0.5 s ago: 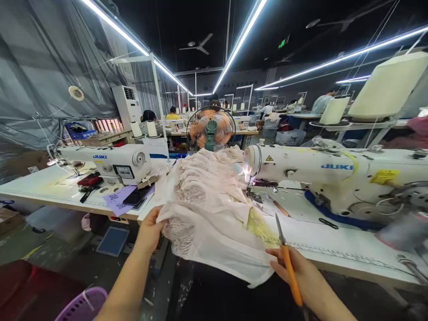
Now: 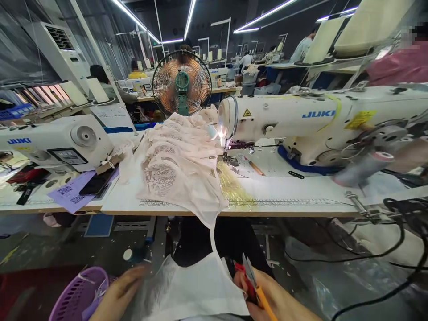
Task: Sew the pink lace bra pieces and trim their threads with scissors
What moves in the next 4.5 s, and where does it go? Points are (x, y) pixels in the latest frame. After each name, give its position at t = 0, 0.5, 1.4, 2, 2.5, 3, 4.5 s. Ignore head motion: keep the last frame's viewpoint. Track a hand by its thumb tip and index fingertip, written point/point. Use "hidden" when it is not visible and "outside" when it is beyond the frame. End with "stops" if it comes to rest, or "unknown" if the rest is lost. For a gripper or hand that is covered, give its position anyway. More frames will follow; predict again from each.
orange and red handled scissors: (254, 285) (266, 272) (248, 257) (263, 245) (270, 252) (276, 252) (254, 261)
pink lace bra piece: (193, 290) (201, 288) (196, 292) (233, 270) (238, 250) (233, 255) (214, 259)
left hand: (146, 280)/(154, 276) (219, 255)/(215, 272) (218, 265)/(205, 279) (233, 250)/(245, 252) unknown
right hand: (241, 306)/(249, 296) (273, 299)/(256, 275) (246, 282)/(259, 260) (252, 264)/(258, 261) (256, 255)/(265, 255) (258, 249)/(258, 250) (237, 256)/(245, 266)

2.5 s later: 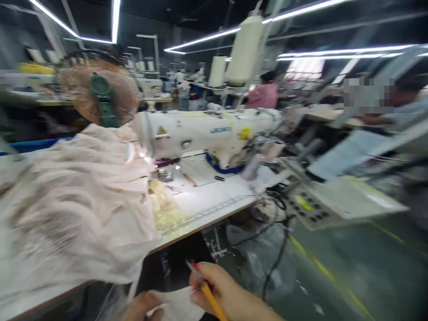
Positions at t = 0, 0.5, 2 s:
orange and red handled scissors: (206, 290) (212, 288) (191, 319)
pink lace bra piece: (175, 305) (170, 318) outside
right hand: (194, 300)/(204, 292) (196, 290)/(197, 289) (172, 320)/outside

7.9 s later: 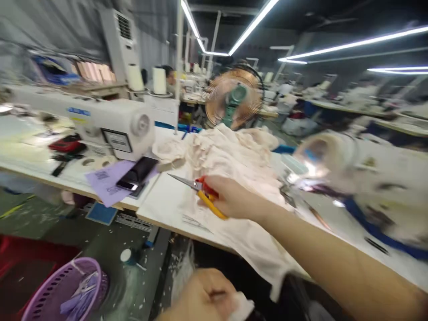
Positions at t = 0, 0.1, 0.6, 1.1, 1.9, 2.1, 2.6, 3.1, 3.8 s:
orange and red handled scissors: (204, 190) (243, 259) outside outside outside outside outside outside (317, 277)
pink lace bra piece: hidden outside outside outside outside outside outside (343, 318) hidden
pink lace bra piece: (237, 234) (237, 234) (237, 234) (237, 234) (237, 234) (237, 234) (237, 234) (246, 203) (247, 222)
right hand: (200, 205)/(204, 199) (230, 272)/(237, 259) unknown

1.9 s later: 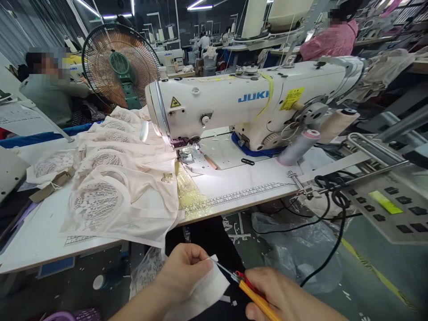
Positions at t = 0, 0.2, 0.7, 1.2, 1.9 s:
orange and red handled scissors: (242, 284) (242, 282) (230, 255) (196, 250) (178, 226)
pink lace bra piece: (204, 291) (204, 287) (207, 279) (174, 254) hidden
pink lace bra piece: (120, 207) (120, 207) (120, 207) (109, 201) (99, 229)
left hand: (219, 261)/(208, 270) (219, 259)/(207, 268) (215, 255)/(216, 265) (156, 211)/(156, 209) (147, 226)/(157, 221)
right hand: (243, 309)/(264, 301) (240, 301)/(261, 298) (212, 270)/(227, 257) (192, 257)/(203, 254) (182, 220)/(180, 227)

